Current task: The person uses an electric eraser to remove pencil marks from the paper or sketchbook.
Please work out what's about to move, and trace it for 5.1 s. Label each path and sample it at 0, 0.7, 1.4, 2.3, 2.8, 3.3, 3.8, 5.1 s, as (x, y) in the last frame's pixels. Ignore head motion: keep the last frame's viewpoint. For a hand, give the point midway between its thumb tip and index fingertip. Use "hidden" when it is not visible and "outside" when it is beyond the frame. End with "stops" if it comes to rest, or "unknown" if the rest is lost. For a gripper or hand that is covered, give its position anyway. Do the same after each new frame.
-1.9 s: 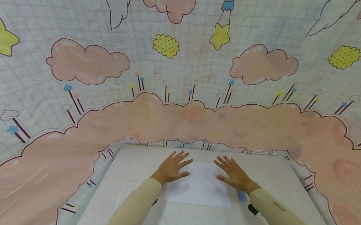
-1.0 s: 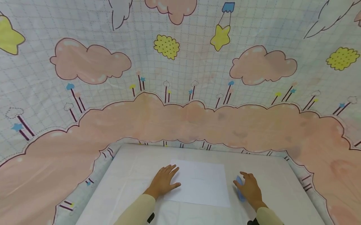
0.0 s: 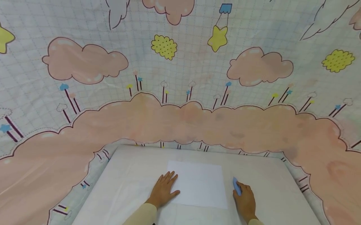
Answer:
light blue electric eraser: (237, 187) (237, 186) (237, 183) (230, 181) (228, 180) (226, 179) (223, 177) (208, 183)
right hand: (232, 186) (232, 186) (233, 185) (226, 183) (223, 181) (223, 180) (218, 178) (204, 181)

